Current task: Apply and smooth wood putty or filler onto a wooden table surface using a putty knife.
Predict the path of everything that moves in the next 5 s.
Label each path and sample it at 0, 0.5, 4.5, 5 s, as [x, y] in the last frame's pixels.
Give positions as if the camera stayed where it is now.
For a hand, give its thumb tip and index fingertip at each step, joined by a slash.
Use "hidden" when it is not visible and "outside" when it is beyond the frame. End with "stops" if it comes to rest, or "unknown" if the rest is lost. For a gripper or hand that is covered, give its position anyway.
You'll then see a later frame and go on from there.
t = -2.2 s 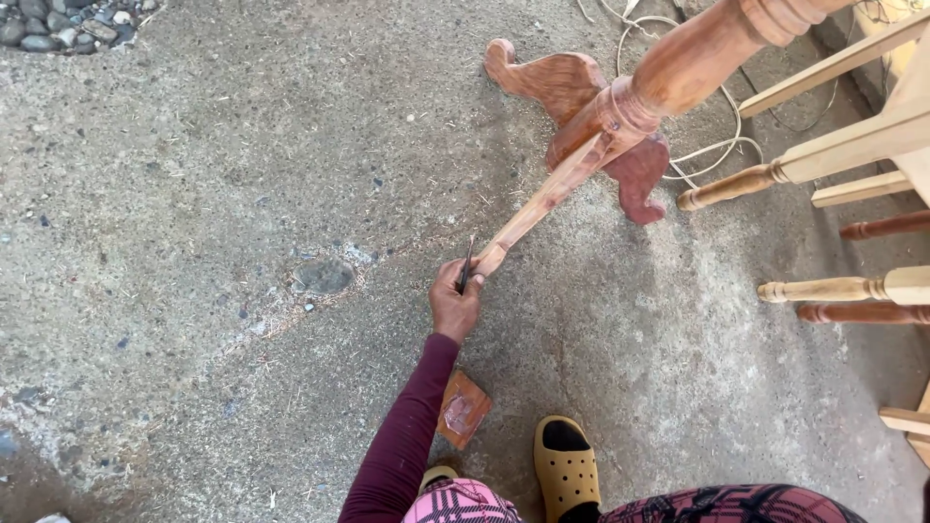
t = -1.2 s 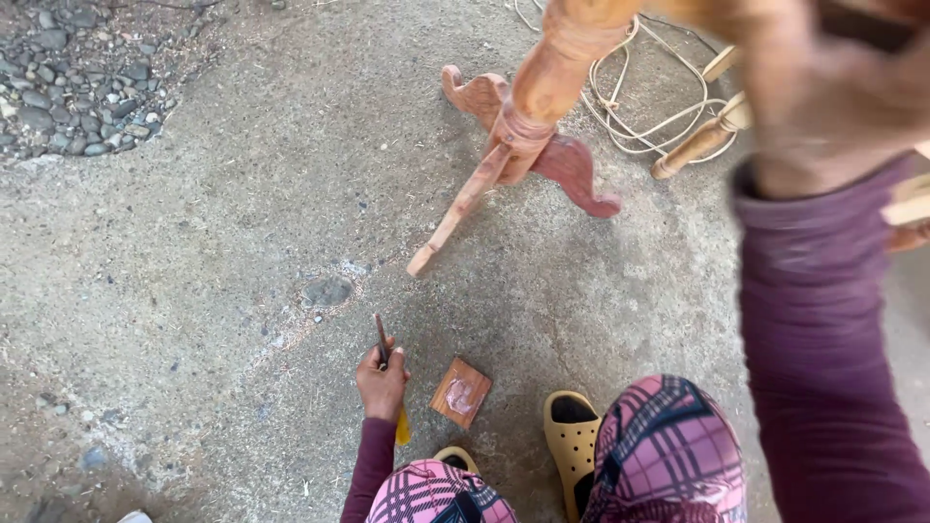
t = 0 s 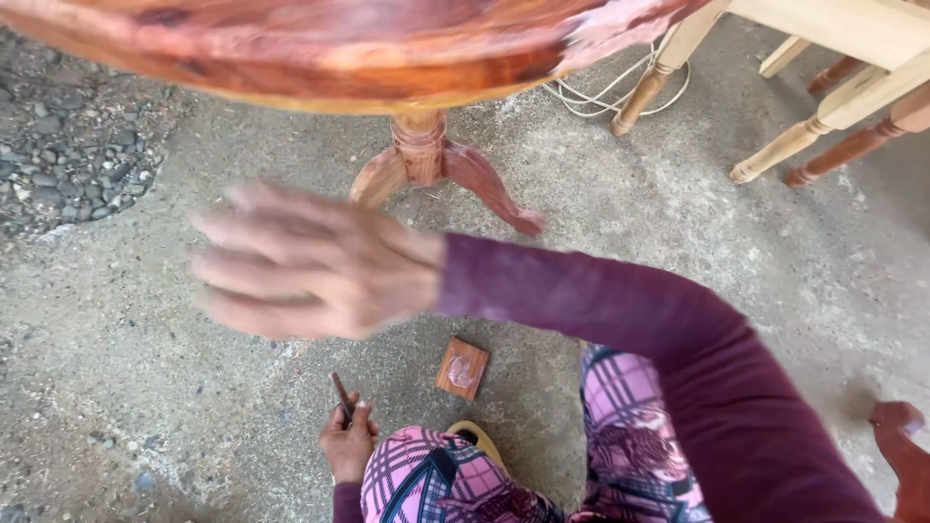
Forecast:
right hand: [241, 300]/[208, 296] [555, 235]/[543, 212] [622, 62]/outside unknown

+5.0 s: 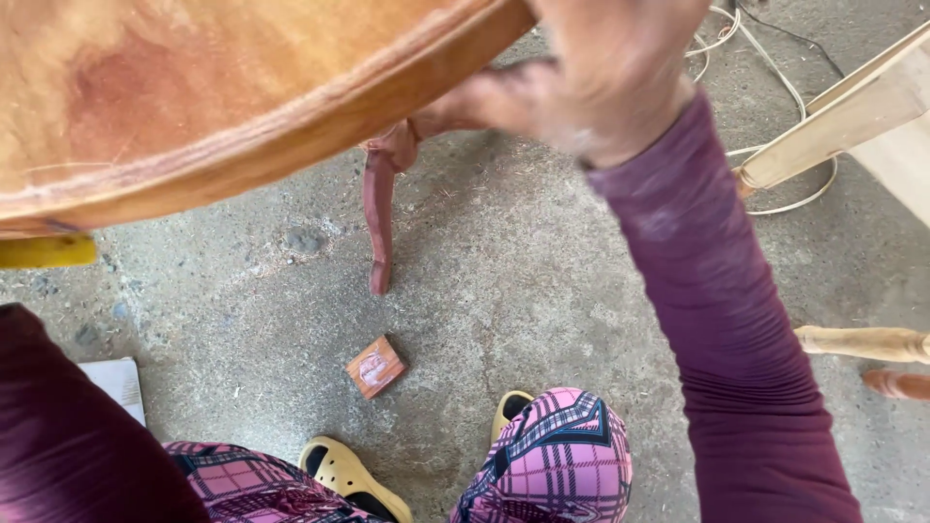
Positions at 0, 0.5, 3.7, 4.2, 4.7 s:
round wooden pedestal table: [235, 48] [216, 32] [132, 82] [246, 77] [229, 168]
yellow-handled putty knife: hidden outside hidden [141, 261] [286, 354]

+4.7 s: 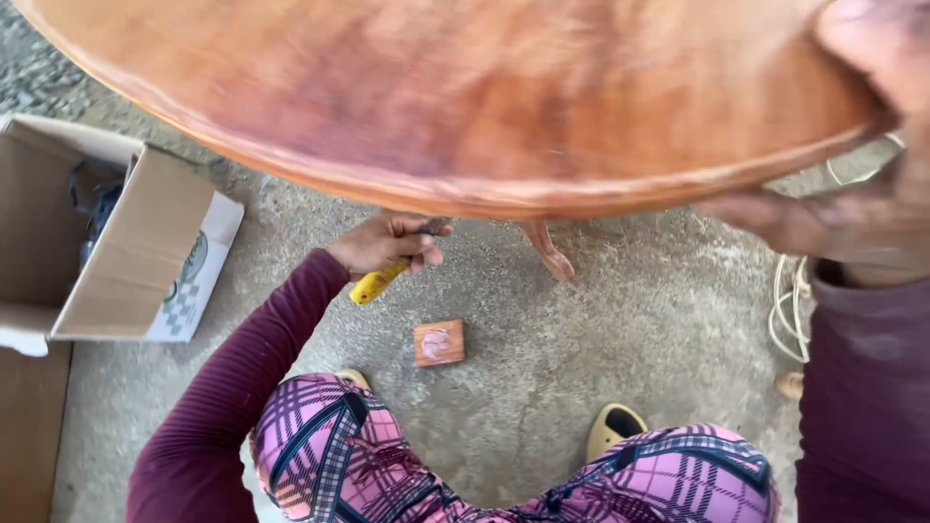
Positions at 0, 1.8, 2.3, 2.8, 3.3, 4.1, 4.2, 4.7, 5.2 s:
yellow-handled putty knife: [398, 261] [417, 366] [417, 372] [412, 377] [402, 384] [419, 312] [437, 295] [475, 242] [478, 194]
small wooden block with pink putty: [439, 343] [439, 343] [439, 343] [433, 331] [418, 341] [468, 339] [476, 350] [498, 357] [498, 357]
left hand: [429, 241]/[447, 232] [414, 336]/[405, 333] [412, 347]/[406, 341] [413, 350]/[402, 346] [399, 359]/[388, 360] [414, 286]/[417, 267] [432, 268]/[435, 247] [461, 205]/[465, 212] [459, 164]/[459, 169]

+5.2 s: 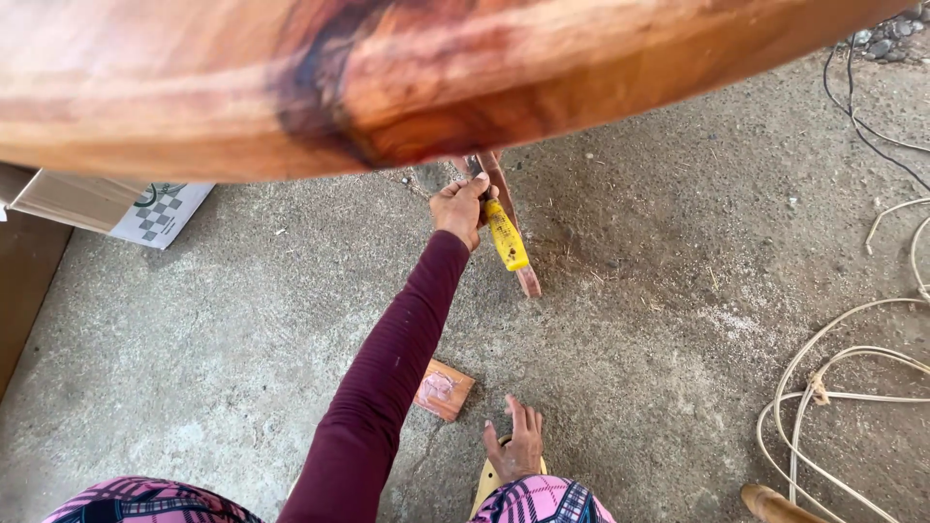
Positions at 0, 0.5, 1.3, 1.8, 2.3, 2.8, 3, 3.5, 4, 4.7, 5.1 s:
yellow-handled putty knife: [494, 214] [511, 227] [516, 233] [490, 231] [393, 250] [443, 257] [461, 259] [503, 265] [564, 221] hidden hidden
left hand: [484, 176]/[482, 181] [488, 185]/[481, 184] [466, 180]/[472, 175] [476, 186]/[477, 186] [450, 196]/[450, 202] [459, 198]/[459, 195] [467, 203]/[469, 197] [482, 224]/[487, 214] [519, 186]/[518, 179] [409, 208]/[412, 205] [378, 251]/[382, 252]
right hand: [490, 424]/[510, 394] [489, 428]/[506, 400] [489, 427]/[506, 399] [489, 427]/[506, 399] [488, 425]/[505, 399] [489, 427]/[505, 402] [489, 427]/[504, 401] [494, 429]/[508, 404] [526, 338]/[538, 327] [554, 227]/[559, 236] [555, 223]/[562, 226]

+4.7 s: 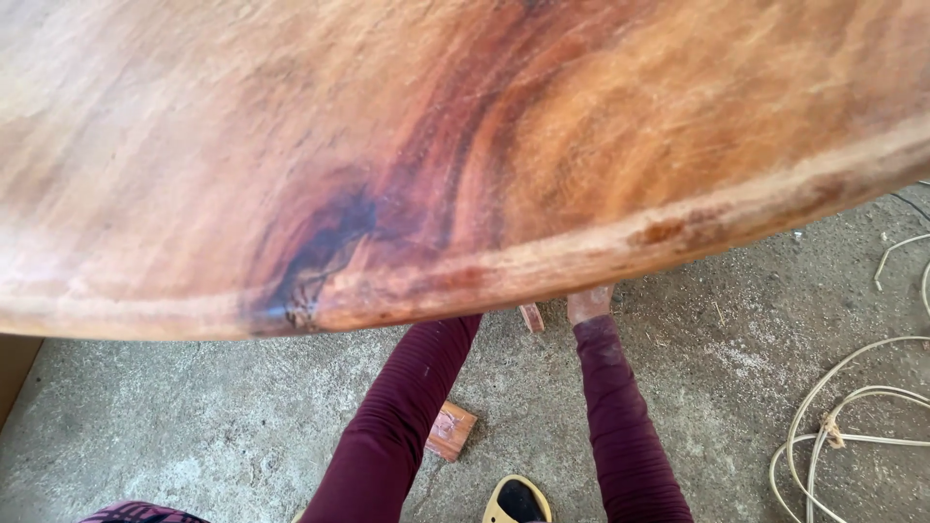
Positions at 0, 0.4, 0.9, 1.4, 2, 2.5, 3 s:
yellow-handled putty knife: hidden hidden hidden [556, 240] [467, 273] [430, 259] [412, 256]
left hand: [425, 235]/[427, 233] [393, 275]/[397, 276] [457, 226]/[461, 233] [505, 209]/[508, 217] [476, 248]/[475, 242] [439, 264]/[438, 241] [436, 248]/[433, 229]
right hand: [566, 260]/[571, 268] [567, 256]/[574, 259] [571, 252]/[580, 250] [566, 243]/[568, 244] [469, 343]/[495, 302] [744, 286]/[830, 253] [818, 148]/[862, 61]

